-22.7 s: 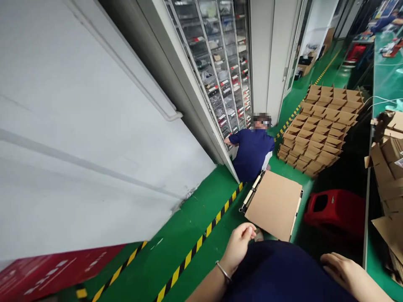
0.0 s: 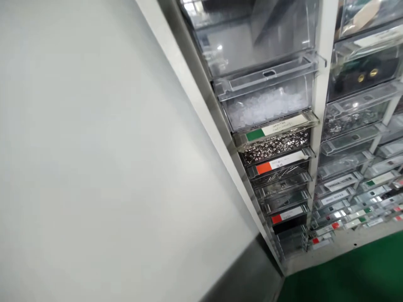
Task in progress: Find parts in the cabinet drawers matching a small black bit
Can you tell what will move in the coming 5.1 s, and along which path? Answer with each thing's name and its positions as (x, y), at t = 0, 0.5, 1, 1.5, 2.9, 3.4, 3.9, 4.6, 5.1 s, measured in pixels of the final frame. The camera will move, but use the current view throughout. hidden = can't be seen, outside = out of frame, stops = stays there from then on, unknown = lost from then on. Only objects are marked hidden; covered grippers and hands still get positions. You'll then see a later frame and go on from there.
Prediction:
clear drawer with bag of tiny metal parts: (286, 203) (286, 203) (286, 203) (286, 203) (305, 238) (300, 234) (295, 230) (281, 199) (283, 199)

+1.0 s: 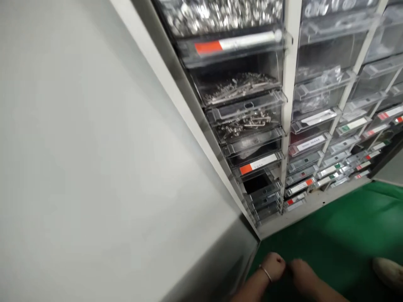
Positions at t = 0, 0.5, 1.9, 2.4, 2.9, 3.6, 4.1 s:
clear drawer with bag of tiny metal parts: (254, 148) (254, 148) (275, 180) (269, 175) (261, 169) (248, 147) (251, 146)

